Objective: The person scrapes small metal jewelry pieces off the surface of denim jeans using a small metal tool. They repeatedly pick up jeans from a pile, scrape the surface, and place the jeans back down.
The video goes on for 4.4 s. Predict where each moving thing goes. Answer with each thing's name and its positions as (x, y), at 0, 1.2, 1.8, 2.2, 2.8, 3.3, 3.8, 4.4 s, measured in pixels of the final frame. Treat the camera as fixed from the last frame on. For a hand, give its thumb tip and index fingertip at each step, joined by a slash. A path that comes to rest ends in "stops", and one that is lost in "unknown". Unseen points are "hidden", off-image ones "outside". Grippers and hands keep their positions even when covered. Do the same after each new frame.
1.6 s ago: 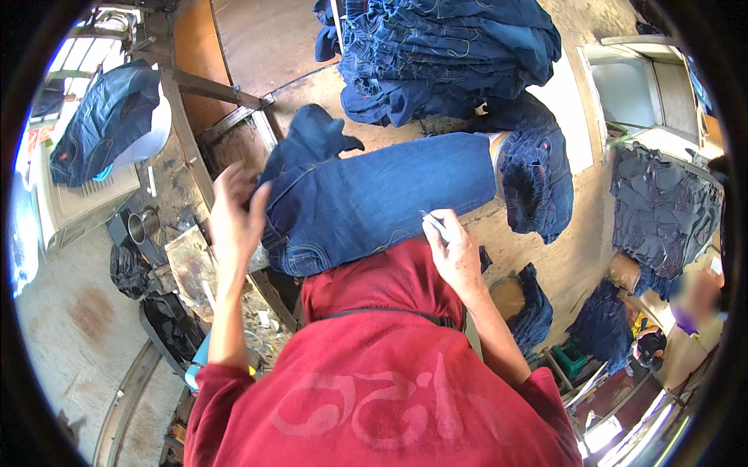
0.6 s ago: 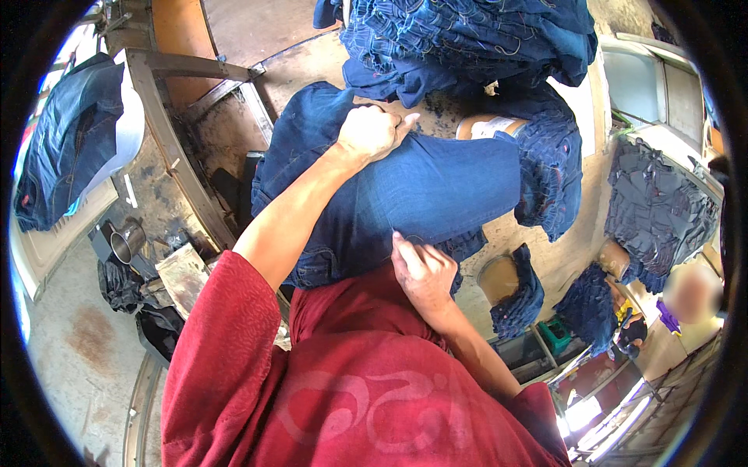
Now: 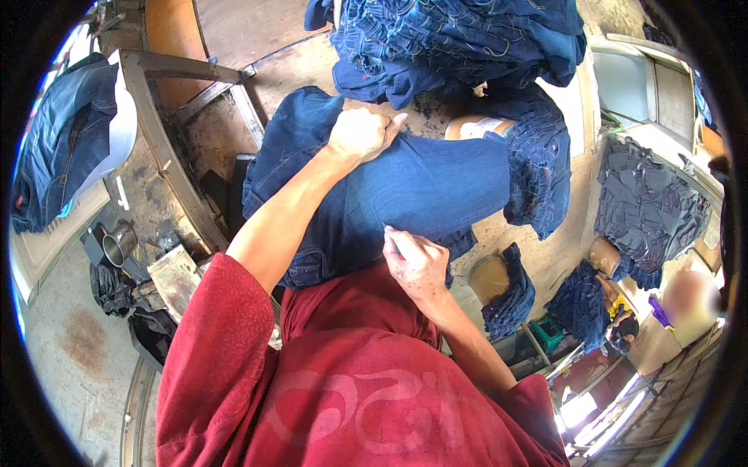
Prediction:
blue denim jeans: (374, 196) (376, 194) (375, 199) (370, 203) (380, 202) (380, 211) (381, 205) (387, 206)
small metal scraping tool: (392, 238) (395, 225) (405, 219) (419, 206) (432, 211) (432, 219) stops
left hand: (405, 120)/(380, 130) (404, 121)/(375, 132) (357, 233)/(346, 225) (343, 238)/(338, 232) (394, 229)/(390, 221) (374, 245)/(378, 247) (364, 246)/(368, 247) (383, 247)/(382, 254)
right hand: (389, 233)/(389, 230) (393, 225)/(394, 227) (389, 219)/(403, 206) (412, 203)/(421, 201) (407, 215)/(412, 209) (409, 224)/(414, 218) stops

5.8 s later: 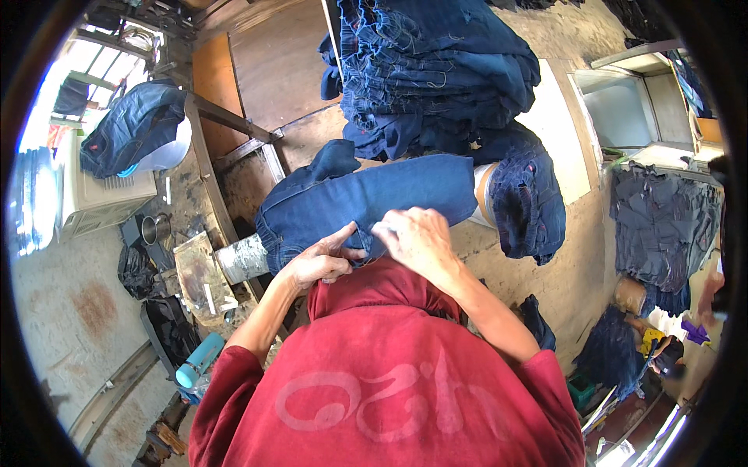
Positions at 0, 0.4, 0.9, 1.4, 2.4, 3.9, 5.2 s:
blue denim jeans: (362, 204) (358, 205) (363, 206) (573, 168) (457, 33) (437, 38) (437, 38)
blue denim jeans: (527, 198) (527, 198) (527, 198) (527, 198) (542, 195) (398, 204) (415, 201)
small metal scraping tool: (383, 231) (395, 213) (487, 198) (675, 248) (536, 217) (493, 197) (562, 150)
left hand: (345, 271)/(352, 228) (337, 262)/(349, 224) (262, 178)/(268, 178) (552, 96)/(537, 74) (399, 31)/(392, 5) (287, 192)/(272, 189) (470, 229)/(469, 196)
right hand: (375, 234)/(388, 238) (394, 210)/(406, 210) (478, 187)/(481, 192) (680, 223)/(672, 222) (528, 222)/(539, 214) (517, 176)/(499, 176) (503, 134)/(527, 156)

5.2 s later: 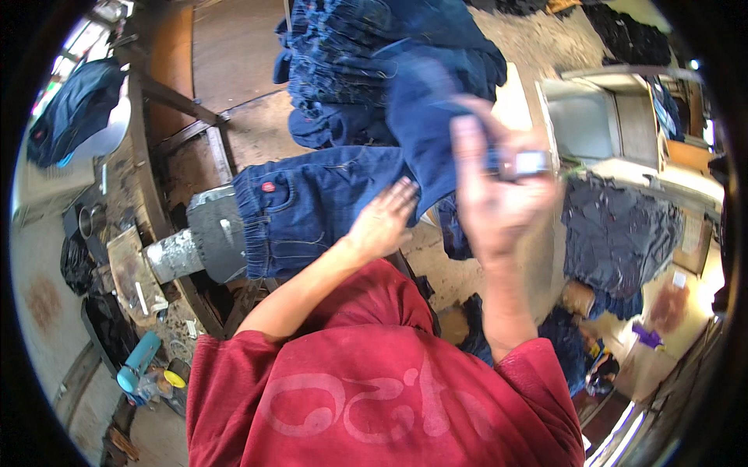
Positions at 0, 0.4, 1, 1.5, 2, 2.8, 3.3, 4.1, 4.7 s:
blue denim jeans: (345, 204) (300, 213) (310, 211) (300, 214) stops
small metal scraping tool: (522, 163) (421, 180) (333, 200) (330, 199) (332, 192) (337, 209) (338, 206) (339, 201) (431, 220)
left hand: (409, 233)/(411, 198) (260, 230)/(241, 185) (332, 166)/(318, 165) (335, 161)/(311, 161) (337, 161)/(311, 163) (337, 162)/(313, 163) (338, 161)/(315, 163) (336, 163)/(316, 164) (254, 234)/(258, 210)
right hand: (453, 138)/(479, 167) (518, 200)/(513, 209) (333, 209)/(336, 201) (331, 207)/(332, 203) (331, 190)/(333, 189) (336, 202)/(338, 202) (337, 200)/(339, 199) (337, 200)/(341, 202) (423, 203)/(421, 221)

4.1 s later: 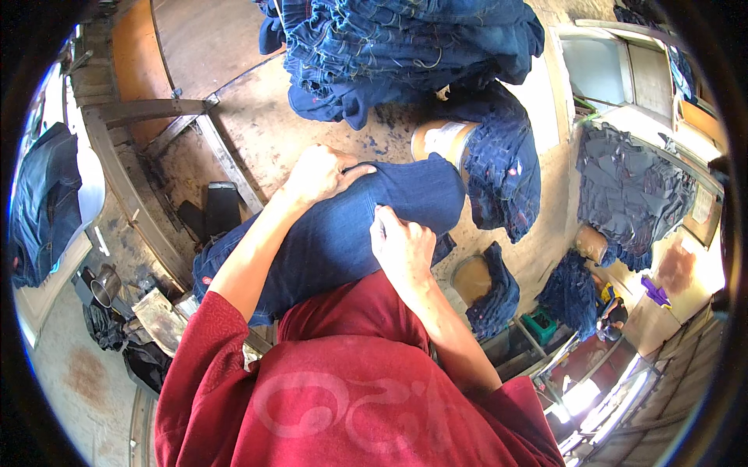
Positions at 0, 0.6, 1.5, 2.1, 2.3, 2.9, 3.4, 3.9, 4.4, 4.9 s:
small metal scraping tool: (380, 219) (469, 212) (327, 258) (310, 252) (310, 244) (312, 244) (314, 246) (315, 245) (320, 249) (322, 251)
left hand: (370, 173)/(345, 174) (293, 270)/(291, 247) (303, 226)/(295, 197) (299, 218)/(297, 202) (300, 217)/(298, 202) stops
right hand: (377, 217)/(382, 220) (461, 196)/(459, 214) (330, 259)/(328, 250) (308, 248)/(307, 241) (307, 240)/(307, 236) (310, 241)/(309, 235) (309, 242)/(310, 239) (311, 241)/(310, 235) (318, 245)/(319, 242) (317, 247)/(319, 245)

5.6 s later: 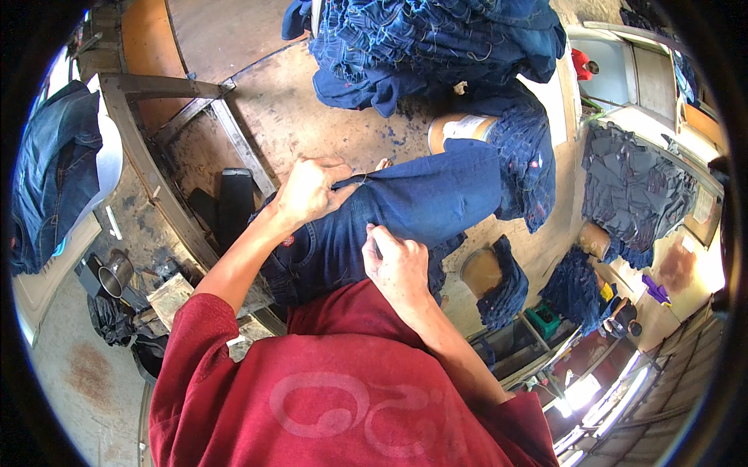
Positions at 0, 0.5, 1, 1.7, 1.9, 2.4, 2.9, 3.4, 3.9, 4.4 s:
blue denim jeans: (386, 210) (384, 207) (383, 207) (385, 207) (385, 207) (378, 207) (379, 221) (383, 230) stops
small metal scraping tool: (374, 243) (382, 236) (379, 234) (381, 233) (383, 237) (447, 225) (459, 248) (446, 261) (443, 266) (403, 304)
left hand: (349, 188)/(356, 170) (351, 187)/(354, 173) (350, 185)/(353, 173) (349, 185)/(350, 174) (353, 188)/(346, 176) (298, 273)/(251, 267) (309, 263)/(329, 247) (349, 292)/(354, 254) (338, 294)/(352, 263) (344, 298)/(355, 276)
right hand: (371, 234)/(373, 231) (375, 231)/(376, 229) (376, 231)/(377, 227) (378, 228)/(379, 227) (383, 229)/(384, 226) (441, 227)/(441, 221) (452, 247)/(450, 240) (438, 261)/(438, 250) (434, 269)/(434, 259) (402, 302)/(410, 303)

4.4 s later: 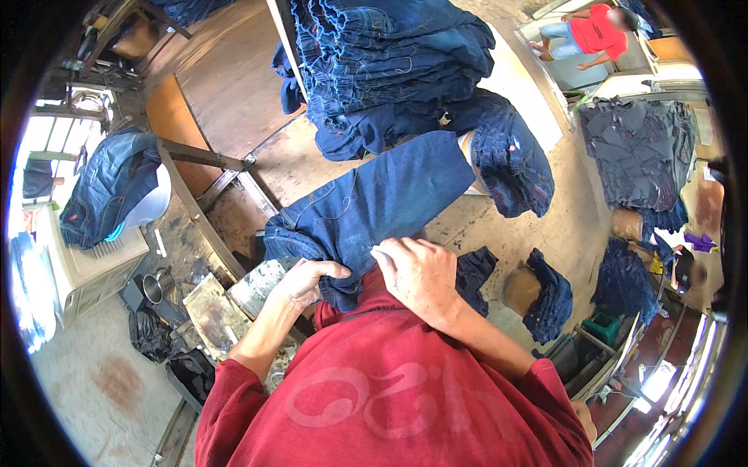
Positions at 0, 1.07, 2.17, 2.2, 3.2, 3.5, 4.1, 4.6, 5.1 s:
blue denim jeans: (362, 210) (359, 213) (359, 212) (358, 211) (354, 216) (361, 212) (379, 203) stops
small metal scraping tool: (381, 253) (403, 220) (374, 226) (374, 225) (364, 229) (428, 155) (442, 180) (448, 177) (449, 178)
left hand: (342, 273)/(351, 257) (338, 260)/(343, 244) (340, 270)/(349, 247) (340, 271)/(349, 247) (341, 271)/(348, 244) (299, 250)/(293, 244) (383, 204)/(379, 203) (440, 195)/(414, 180) (414, 191)/(418, 198)
right hand: (380, 251)/(387, 252) (398, 224)/(402, 222) (375, 237)/(375, 226) (375, 234)/(375, 223) (361, 231)/(361, 220) (418, 165)/(425, 160) (438, 175)/(442, 173) (436, 174)/(437, 171) (434, 178)/(436, 176)

